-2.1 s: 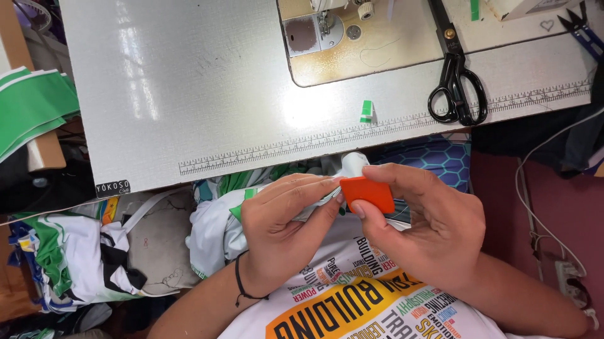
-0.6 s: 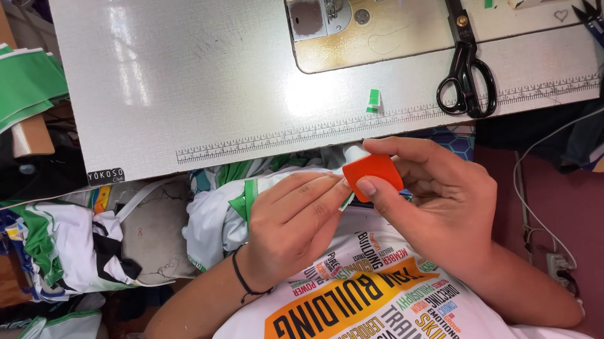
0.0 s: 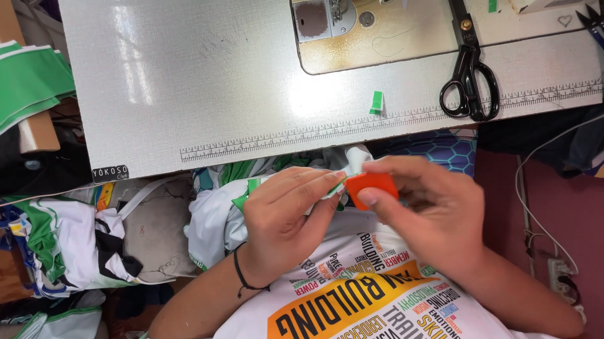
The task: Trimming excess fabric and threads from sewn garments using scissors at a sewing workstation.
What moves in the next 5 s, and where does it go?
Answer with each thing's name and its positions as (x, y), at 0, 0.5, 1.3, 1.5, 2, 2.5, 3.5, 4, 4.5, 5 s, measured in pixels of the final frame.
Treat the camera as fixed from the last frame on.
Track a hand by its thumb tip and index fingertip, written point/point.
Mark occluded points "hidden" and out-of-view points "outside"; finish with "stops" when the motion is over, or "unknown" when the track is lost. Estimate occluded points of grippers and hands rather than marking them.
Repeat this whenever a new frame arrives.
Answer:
orange tailor's chalk: (372, 188) (544, 65) (521, 64) (521, 64) (521, 64) (521, 64) (521, 64) (521, 64) (536, 76) (380, 184)
white shirt with green trim: (335, 184) (340, 180) (335, 169) (314, 152) (279, 182) (283, 182) (316, 174) (324, 169) (314, 171) (322, 171)
left hand: (338, 189)/(341, 179) (345, 182)/(341, 174) (339, 151)/(336, 145) (306, 121)/(305, 116) (183, 144)/(174, 148) (229, 180)/(177, 157) (360, 184)/(360, 150) (347, 180)/(341, 173) (344, 189)/(337, 179) (351, 194)/(347, 185)
right hand: (368, 192)/(377, 163) (550, 64)/(560, 42) (349, 156)/(355, 145) (309, 210)/(308, 165) (386, 166)/(392, 170) (379, 149)/(413, 136) (353, 166)/(383, 142) (460, 100)/(477, 86) (520, 76)/(557, 54) (371, 197)/(388, 156)

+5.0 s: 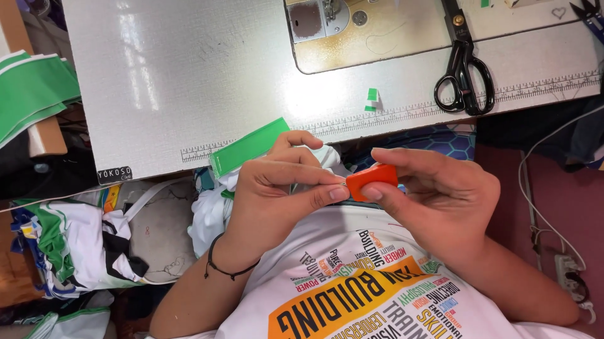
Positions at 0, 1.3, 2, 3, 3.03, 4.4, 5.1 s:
orange tailor's chalk: (372, 181) (533, 59) (532, 65) stops
white shirt with green trim: (316, 169) (277, 176) (303, 163) (299, 198) (303, 199) (296, 188) (288, 206)
left hand: (345, 191)/(340, 182) (330, 184)/(334, 177) (313, 234)/(294, 207) (263, 201)/(274, 211) (273, 204)/(284, 215) (294, 197)/(283, 195) (250, 191)/(240, 159)
right hand: (366, 194)/(381, 153) (512, 58)/(515, 60) (368, 182)/(352, 162) (327, 199)/(318, 161) (324, 201)/(317, 166) (319, 187)/(321, 161) (359, 158)/(363, 155)

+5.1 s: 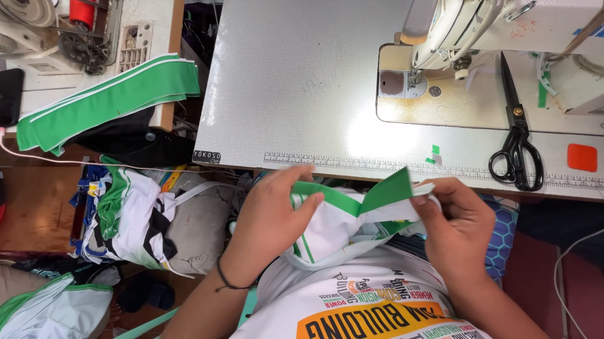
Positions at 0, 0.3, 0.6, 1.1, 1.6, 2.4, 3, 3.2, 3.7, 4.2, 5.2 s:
white shirt with green trim: (344, 218) (354, 215) (371, 217) (385, 209) (383, 200) (386, 204) (392, 190) (387, 193) (375, 201) (406, 195) (227, 77)
left hand: (318, 196)/(317, 169) (381, 229)/(378, 197) (379, 208)/(379, 197) (383, 213)/(381, 196) (377, 208)/(360, 193) (369, 192)/(377, 187) (350, 199)/(333, 174) (353, 190)/(346, 173) (369, 195)/(368, 177) (407, 195)/(404, 182) (234, 126)/(215, 102)
right hand: (416, 194)/(420, 193) (396, 205)/(401, 203) (396, 201)/(401, 201) (405, 195)/(401, 198) (410, 192)/(406, 194) (401, 199)/(408, 192) (474, 170)/(478, 172) (461, 179)/(465, 177) (397, 193)/(401, 188) (360, 241)/(361, 189) (392, 144)/(378, 143)

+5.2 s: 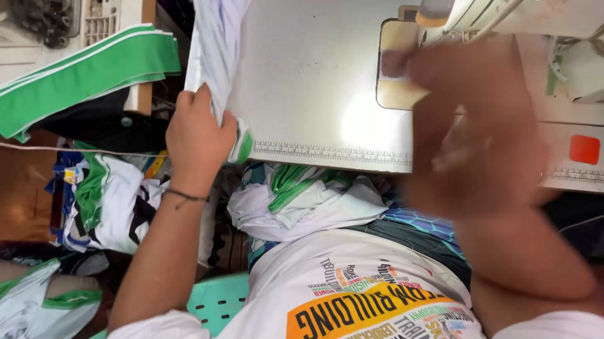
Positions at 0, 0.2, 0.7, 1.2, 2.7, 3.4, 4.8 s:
large black scissors: (525, 124) (525, 124) (525, 124) (525, 124) (525, 124) (525, 124) (473, 227)
white shirt with green trim: (215, 66) (212, 69) (225, 119) stops
white shirt with green trim: (307, 200) (307, 200) (318, 204) (381, 220) (303, 237) (269, 166) (302, 136)
left hand: (224, 116)/(202, 87) (215, 131)/(196, 104) (294, 203)/(281, 201) (266, 193)/(281, 184) (166, 223)/(258, 113) (302, 138)/(306, 108) (348, 178)/(333, 181)
right hand: (397, 141)/(383, 139) (350, 195)/(337, 201) (359, 219)/(347, 202) (493, 213)/(496, 158) (445, 182)/(464, 157) (369, 176)/(365, 173) (503, 274)/(473, 211)

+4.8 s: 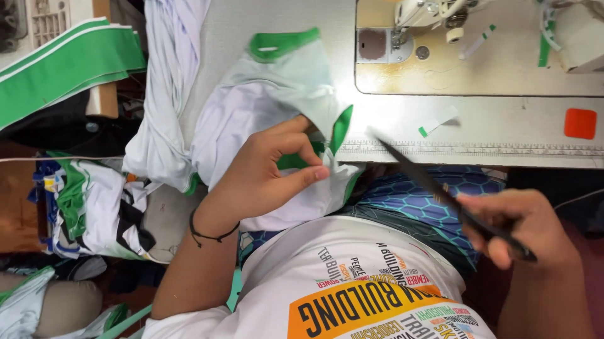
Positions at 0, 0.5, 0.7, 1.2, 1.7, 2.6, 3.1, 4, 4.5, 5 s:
large black scissors: (464, 211) (451, 226) (449, 229) (452, 227) (454, 235) (443, 239) (547, 142) (550, 104) stops
white shirt with green trim: (269, 127) (272, 136) (274, 139) (273, 136) (276, 138) (282, 136) (283, 137) (293, 95) (292, 102) (349, 277)
left hand: (327, 168)/(312, 173) (333, 199)/(319, 205) (333, 207)/(320, 210) (330, 205)/(312, 211) (320, 215)/(314, 217) (324, 213)/(313, 213) (319, 187)/(313, 161) (334, 136)/(326, 103) (339, 156)/(335, 152) (300, 247)/(321, 252)
right hand: (496, 258)/(465, 193) (469, 256)/(450, 217) (472, 263)/(451, 222) (481, 278)/(460, 219) (486, 299)/(455, 231) (465, 277)/(445, 231) (520, 181)/(554, 142) (450, 110)/(447, 92) (365, 119)/(350, 116) (389, 274)/(405, 275)

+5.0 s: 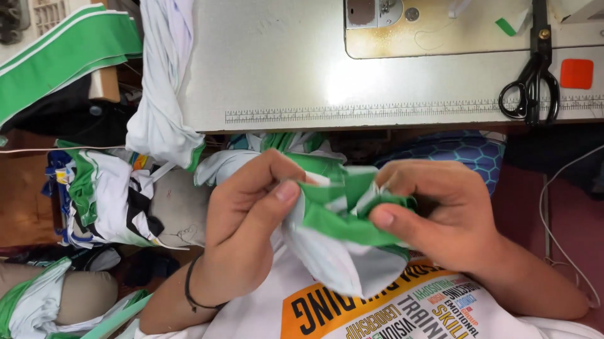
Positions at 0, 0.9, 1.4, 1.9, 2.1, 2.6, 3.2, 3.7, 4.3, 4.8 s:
white shirt with green trim: (338, 217) (329, 182) (343, 179) (348, 177) (352, 167) (355, 163) (364, 147) (366, 150) (362, 163) (358, 164)
left hand: (286, 183)/(310, 195) (272, 183)/(302, 172) (354, 175)/(340, 178) (339, 157)/(335, 163) (336, 146)/(333, 148) (350, 145)/(335, 147) (346, 174)/(335, 177) (340, 183)/(329, 184) (372, 159)/(364, 146) (367, 150)/(363, 146)
right hand: (376, 212)/(394, 217) (372, 150)/(389, 158) (376, 161)/(389, 166) (366, 163)/(381, 143) (372, 146)/(392, 133) (369, 147)/(381, 119) (388, 105)/(401, 101) (392, 105)/(405, 105) (380, 139)/(393, 139) (378, 146)/(389, 144)

